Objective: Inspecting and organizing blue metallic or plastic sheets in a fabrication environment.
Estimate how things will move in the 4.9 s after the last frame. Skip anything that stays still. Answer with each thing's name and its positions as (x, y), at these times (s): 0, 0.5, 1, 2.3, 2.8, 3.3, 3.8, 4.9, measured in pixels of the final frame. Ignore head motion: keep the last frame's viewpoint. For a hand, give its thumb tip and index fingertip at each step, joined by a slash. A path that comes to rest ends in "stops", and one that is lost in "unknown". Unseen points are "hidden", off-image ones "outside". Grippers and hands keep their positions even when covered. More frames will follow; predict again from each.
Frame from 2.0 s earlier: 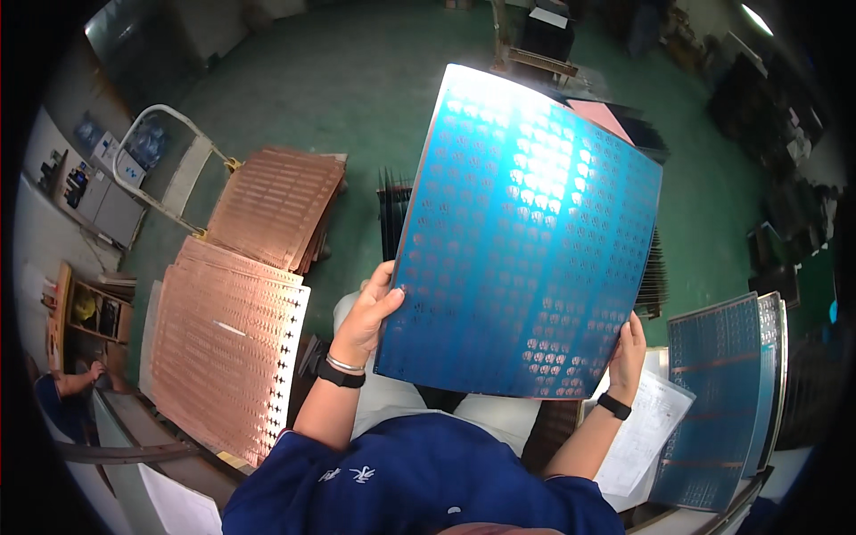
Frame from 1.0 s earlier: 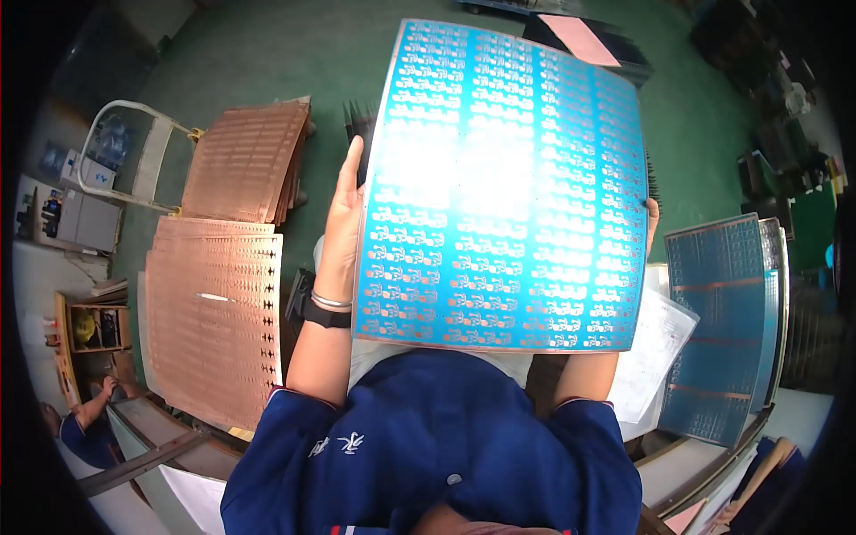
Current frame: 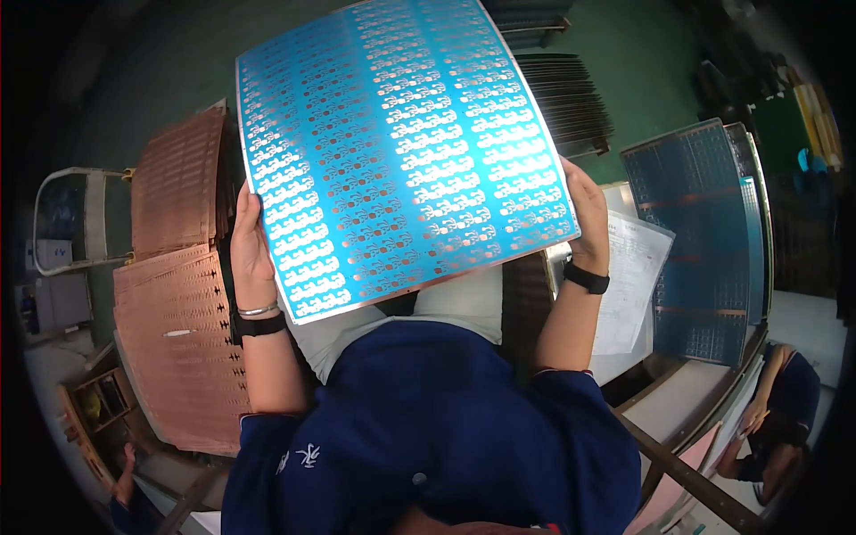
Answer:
blue circuit board sheet: (399, 154) (389, 150) (388, 144) (384, 112) (382, 119) (384, 119) (388, 119) (413, 93)
left hand: (254, 192)/(263, 169) (243, 195)/(251, 172) (240, 192)/(247, 170) (260, 184)/(270, 157) (265, 183)/(277, 160) (268, 182)/(280, 159) (271, 184)/(280, 161) (264, 207)/(267, 189)
right hand: (573, 172)/(551, 157) (564, 178)/(544, 162) (556, 182)/(539, 165) (591, 153)/(582, 143) (587, 160)/(577, 148) (586, 163)/(576, 152) (587, 168)/(575, 156) (610, 152)/(610, 132)

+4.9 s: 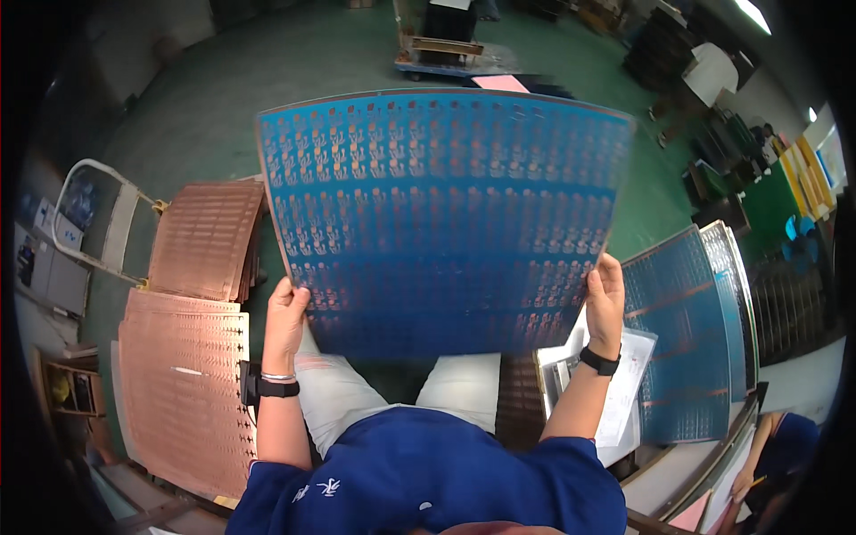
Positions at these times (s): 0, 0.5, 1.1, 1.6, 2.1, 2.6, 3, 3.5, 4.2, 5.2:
blue circuit board sheet: (444, 221) (455, 276) (450, 275) (467, 170) (405, 201) (401, 194) (404, 188) (392, 187) (393, 194) (401, 218)
left hand: (307, 288)/(310, 274) (322, 263)/(323, 241) (324, 280)/(336, 276) (352, 311)/(351, 300) (324, 327)/(326, 316) (329, 327)/(333, 315) stops
right hand: (593, 271)/(595, 254) (588, 242)/(577, 230) (584, 265)/(559, 243) (493, 244)/(499, 232) (431, 214)/(432, 190) (431, 200)/(429, 175) (433, 192)/(430, 167) (412, 188)/(409, 166) (416, 197)/(409, 176) (419, 236)/(417, 214)

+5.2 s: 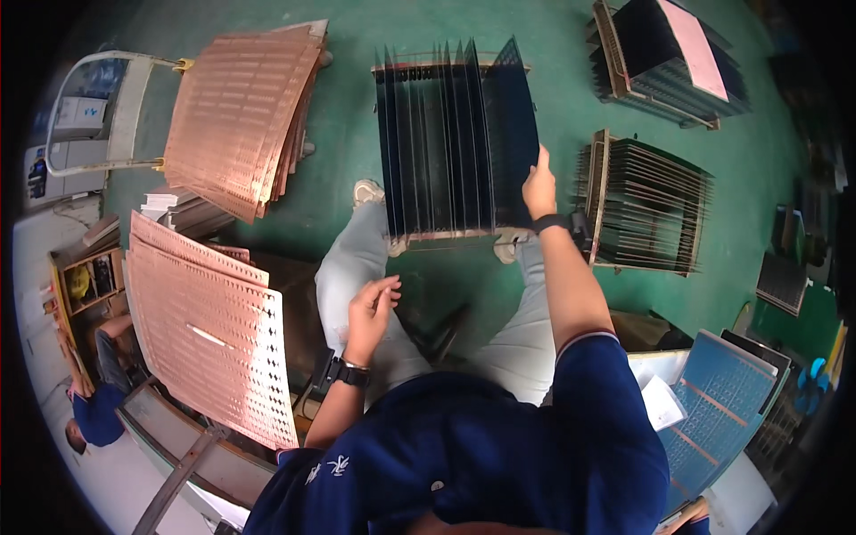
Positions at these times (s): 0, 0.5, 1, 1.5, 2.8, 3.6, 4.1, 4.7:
blue circuit board sheet: hidden hidden (493, 132) (640, 190) (557, 332) (556, 321) (561, 317) (551, 297)
left hand: (386, 290)/(394, 279) (380, 288)/(387, 279) (383, 284)/(391, 273) (382, 263)/(392, 243) (322, 346)/(329, 290) (319, 332)/(341, 289) (322, 323)/(334, 288) (346, 349)/(360, 321)
right hand: (528, 170)/(535, 140) (487, 178)/(501, 155) (481, 192)/(489, 175) (717, 330)/(714, 300) (703, 362)/(704, 324) (689, 343)/(700, 319) (681, 359)/(692, 329) (696, 322)/(704, 293)

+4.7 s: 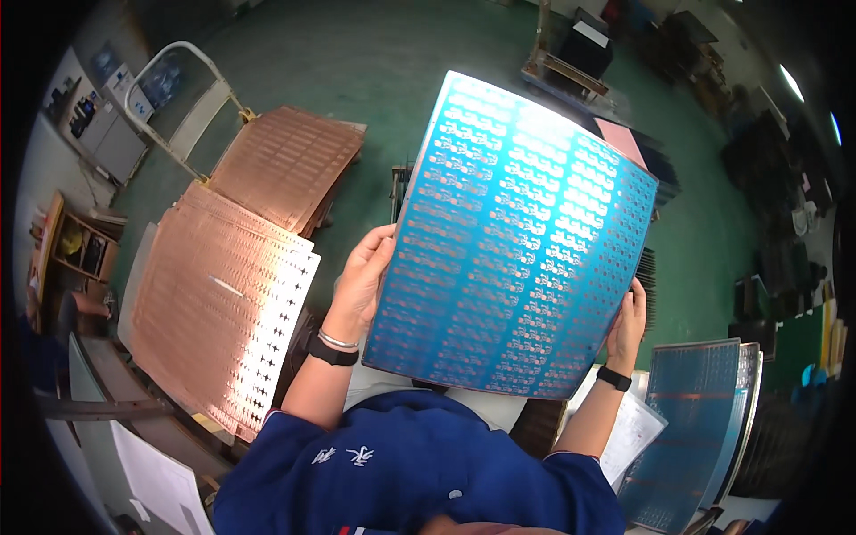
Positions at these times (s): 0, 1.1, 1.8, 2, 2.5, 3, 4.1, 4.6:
blue circuit board sheet: (511, 241) (511, 250) (497, 206) (504, 206) (498, 200) (496, 200) hidden hidden
blue circuit board sheet: hidden hidden hidden hidden hidden hidden (480, 214) (535, 193)
left hand: (392, 239)/(404, 229) (394, 232)/(394, 209) (368, 292)/(377, 283) (366, 293)/(376, 285) (365, 294)/(375, 288) (365, 296)/(376, 291) (376, 298)/(386, 292) (381, 246)/(392, 239)
right hand: (630, 291)/(632, 275) (611, 318)/(606, 299) (519, 245)/(524, 229) (526, 235)/(533, 216) (523, 229)/(531, 200) (514, 222)/(522, 194) (469, 250)/(475, 239) (647, 253)/(637, 241)

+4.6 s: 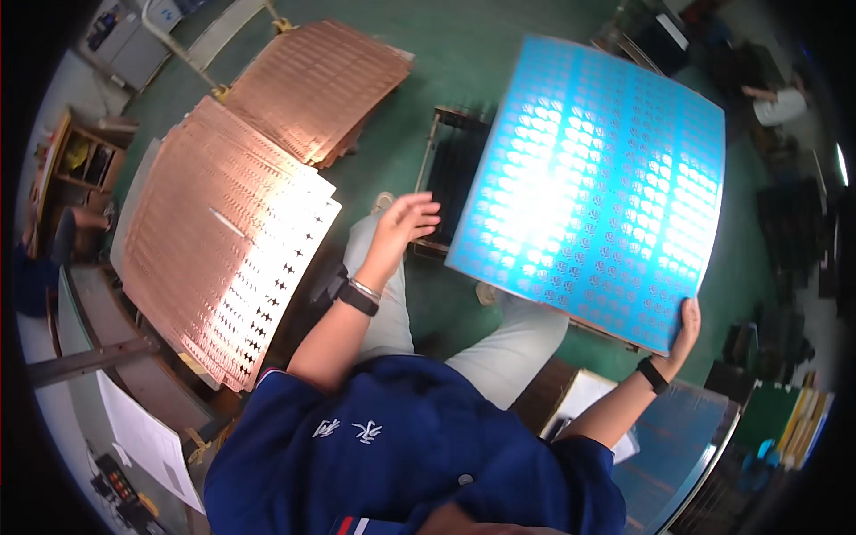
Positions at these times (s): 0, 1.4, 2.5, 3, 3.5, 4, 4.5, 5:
blue circuit board sheet: (595, 190) (558, 248) (574, 242) (573, 253) (582, 245) (584, 216) (565, 188) (542, 180)
left hand: (415, 206)/(428, 198) (436, 198)/(437, 164) (400, 186)/(412, 169) (422, 203)/(434, 184) (413, 202)/(422, 191) (414, 200)/(417, 185) (387, 243)/(396, 238) (387, 245)/(395, 243)
right hand: (687, 297)/(680, 279) (666, 298)/(651, 273) (679, 316)/(682, 292) (673, 307)/(666, 293) (670, 317)/(680, 307) (636, 329)/(637, 302) (573, 249)/(583, 233) (559, 209)/(576, 185)

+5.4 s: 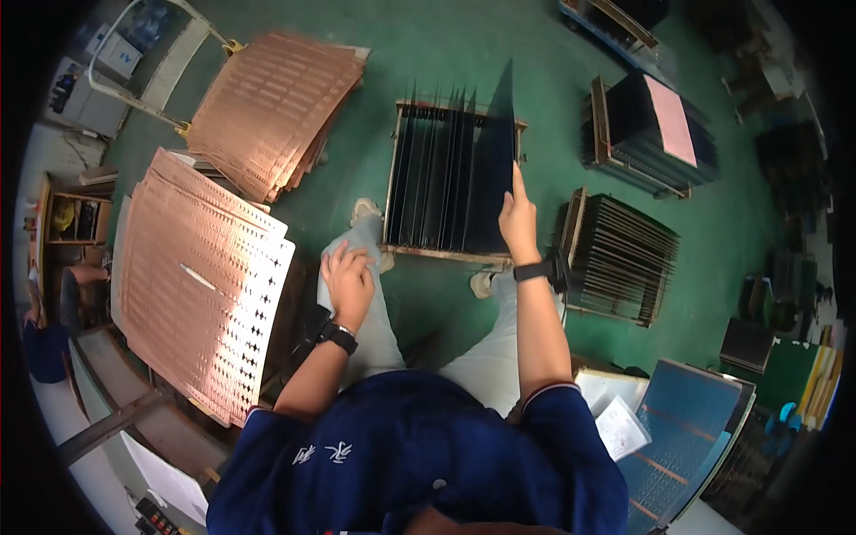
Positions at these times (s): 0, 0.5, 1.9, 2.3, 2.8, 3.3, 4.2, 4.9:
blue circuit board sheet: hidden hidden (538, 239) (497, 257) (510, 239) (517, 310) (565, 274) (556, 267)
left hand: (362, 266)/(370, 263) (363, 270)/(373, 268) (375, 221)/(394, 207) (345, 226)/(364, 206) (338, 245)/(361, 212) (372, 249)/(375, 228) (354, 218)/(361, 181) (357, 209)/(367, 177)
right hand: (510, 195)/(523, 160) (506, 207)/(513, 175) (665, 331)/(653, 305) (644, 324)/(633, 287) (658, 304)/(654, 281) (659, 287)/(655, 254) (663, 347)/(674, 303) (599, 372)/(596, 344)

